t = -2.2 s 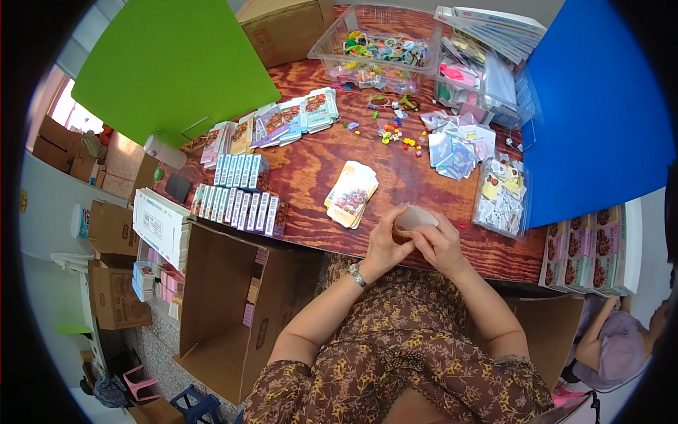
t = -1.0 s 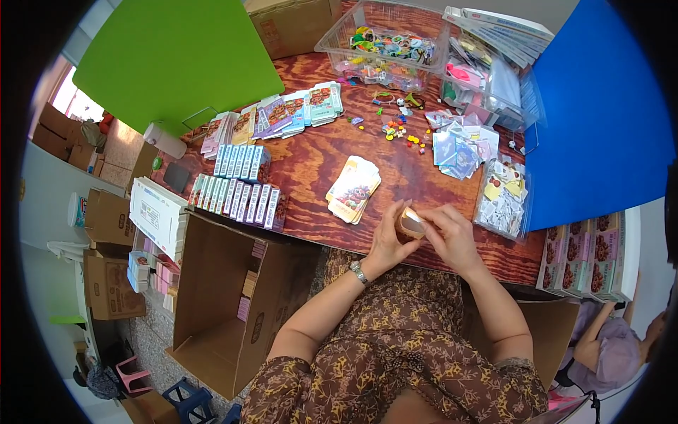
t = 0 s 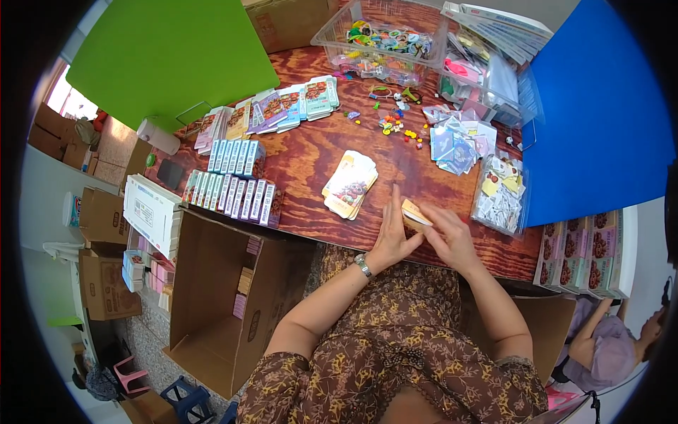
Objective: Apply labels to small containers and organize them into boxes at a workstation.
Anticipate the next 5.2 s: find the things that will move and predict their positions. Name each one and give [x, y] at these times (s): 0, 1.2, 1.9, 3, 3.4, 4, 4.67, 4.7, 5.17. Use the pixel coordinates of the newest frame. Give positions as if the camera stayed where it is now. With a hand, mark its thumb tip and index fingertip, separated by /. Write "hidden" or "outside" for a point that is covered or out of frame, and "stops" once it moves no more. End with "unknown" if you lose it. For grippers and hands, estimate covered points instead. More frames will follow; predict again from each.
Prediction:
yellow printed carton: [414, 216] [412, 224] [417, 217] [446, 204] [452, 194] stops
yellow printed carton: hidden hidden [349, 182] [356, 175] [385, 190] [407, 216] stops
left hand: [423, 233]/[394, 187] [420, 237]/[401, 191] [419, 231]/[403, 181] [368, 194]/[336, 155] [396, 205]/[367, 168] [410, 233]/[398, 206] [414, 234]/[398, 193] [414, 234]/[399, 192] [414, 232]/[391, 188]
right hand: [428, 228]/[424, 206] [429, 231]/[422, 210] [423, 228]/[424, 201] [451, 188]/[453, 166] [414, 210]/[415, 185] [419, 226]/[417, 215] [419, 220]/[417, 211] [418, 221]/[417, 212] [424, 226]/[425, 206]

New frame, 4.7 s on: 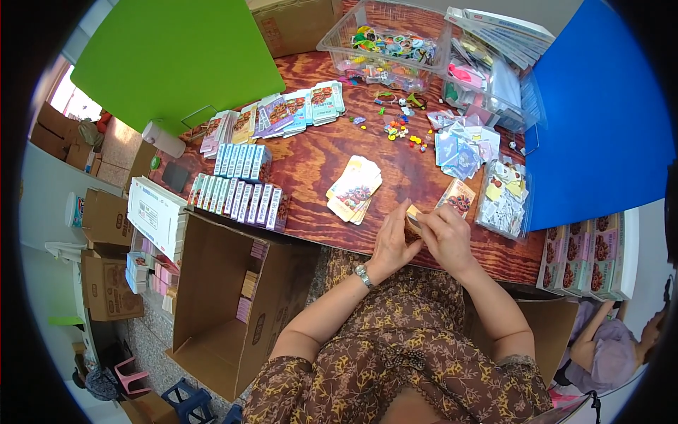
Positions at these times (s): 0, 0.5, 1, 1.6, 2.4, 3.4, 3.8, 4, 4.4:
yellow printed carton: [413, 220] [411, 218] [417, 220] [457, 202] [469, 212] stops
yellow printed carton: [355, 188] [355, 188] [355, 188] [355, 188] [361, 181] [400, 212] [405, 216] [404, 222] [405, 224]
left hand: [419, 239]/[405, 197] [419, 237]/[396, 193] [420, 240]/[404, 197] [374, 199]/[344, 165] [365, 204]/[336, 167] [408, 224]/[386, 191] [410, 231]/[394, 201] [413, 237]/[399, 211] [414, 240]/[401, 211]
right hand: [423, 225]/[422, 216] [428, 230]/[429, 211] [420, 235]/[421, 207] [472, 184]/[471, 166] [425, 203]/[426, 173] [420, 209]/[420, 192] [416, 227]/[419, 213] [420, 226]/[420, 215] [422, 220]/[418, 213]

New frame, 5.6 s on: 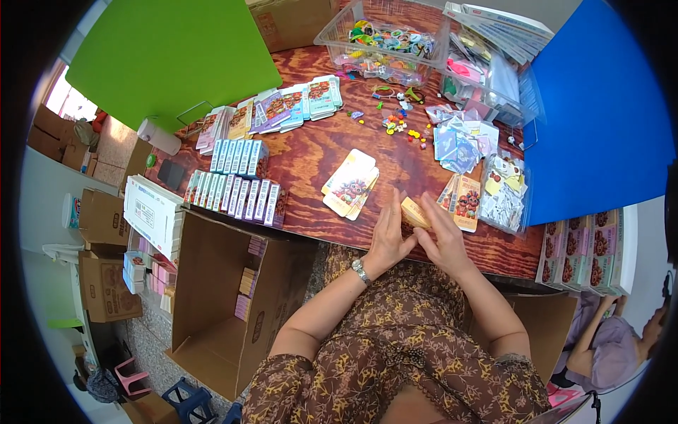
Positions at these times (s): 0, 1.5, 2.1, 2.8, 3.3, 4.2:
yellow printed carton: [414, 215] [457, 199] [465, 196] stops
yellow printed carton: [351, 182] [360, 172] [382, 189] [405, 220] stops
left hand: [415, 232]/[393, 187] [371, 194]/[341, 156] [392, 203]/[369, 172] [412, 235]/[404, 210] [410, 237]/[394, 193] [411, 236]/[383, 192]
right hand: [419, 229]/[422, 199] [474, 180]/[478, 159] [411, 215]/[411, 188] [420, 215]/[415, 209] [416, 221]/[413, 211] [423, 228]/[419, 210]

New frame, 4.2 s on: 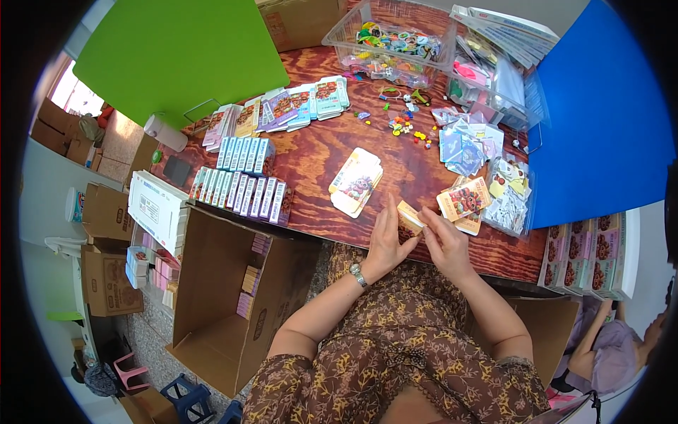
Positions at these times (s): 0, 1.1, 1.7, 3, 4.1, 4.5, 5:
yellow printed carton: [410, 219] [412, 202] [420, 191] stops
yellow printed carton: [355, 181] [363, 172] [358, 174] [391, 221] [396, 226] [398, 229] [398, 221]
left hand: [415, 236]/[388, 192] [374, 192]/[344, 153] [370, 193]/[335, 154] [397, 238]/[375, 199] [405, 240]/[383, 204] stops
right hand: [427, 229]/[424, 211] [420, 193]/[412, 163] [410, 212]/[403, 183] [407, 235]/[414, 217] [410, 224]/[408, 215] [410, 228]/[406, 219] [405, 233]/[404, 210]

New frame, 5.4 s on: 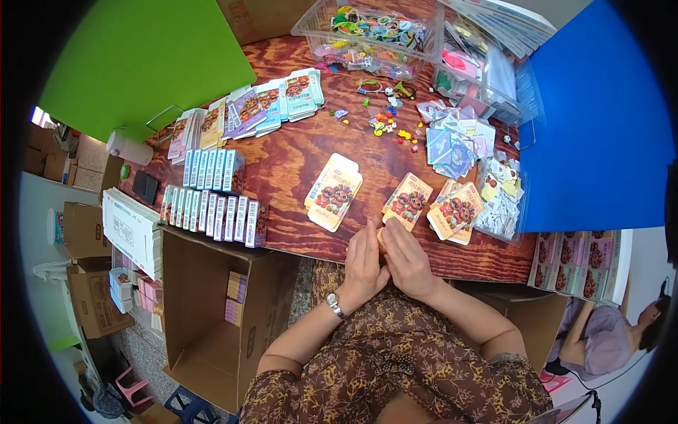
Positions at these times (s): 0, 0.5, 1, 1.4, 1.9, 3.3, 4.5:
yellow printed carton: [381, 240] [375, 237] [377, 228] [381, 224] [384, 231] [415, 201] [415, 201]
yellow printed carton: [334, 192] [334, 192] [334, 192] [334, 192] [334, 192] [373, 218] [377, 239]
left hand: [386, 258]/[370, 219] [385, 260]/[368, 217] [383, 244]/[357, 194] [385, 245]/[361, 196] [395, 247]/[370, 204] [382, 238]/[349, 194] [383, 254]/[372, 229]
right hand: [387, 253]/[384, 229] [375, 266]/[378, 225] [401, 240]/[397, 207] [390, 246]/[390, 218] [391, 236]/[390, 210] [390, 231]/[391, 206] [401, 226]/[393, 220]

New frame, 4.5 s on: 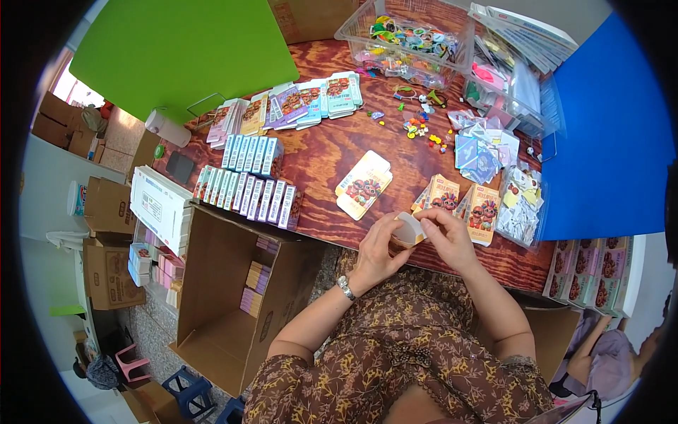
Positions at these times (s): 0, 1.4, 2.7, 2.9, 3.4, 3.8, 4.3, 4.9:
yellow printed carton: [405, 232] [405, 226] [404, 226] [404, 223] [398, 219] [394, 182] [391, 184] [382, 184]
stack of flat yellow cartons: [363, 185] [363, 185] [376, 193] [377, 187] [251, 110] stops
left hand: [409, 247]/[401, 220] [407, 246]/[389, 203] [378, 210]/[352, 182] [371, 191]/[353, 177] [235, 108]/[231, 107] [295, 106]/[294, 72] [415, 206]/[378, 141] [399, 195]/[376, 169]
right hand: [428, 219]/[421, 214] [409, 238]/[409, 209] [423, 226]/[420, 203] [426, 223]/[421, 201] [420, 223]/[415, 200] [425, 167]/[419, 149] [409, 172]/[397, 160] [468, 167]/[470, 140]

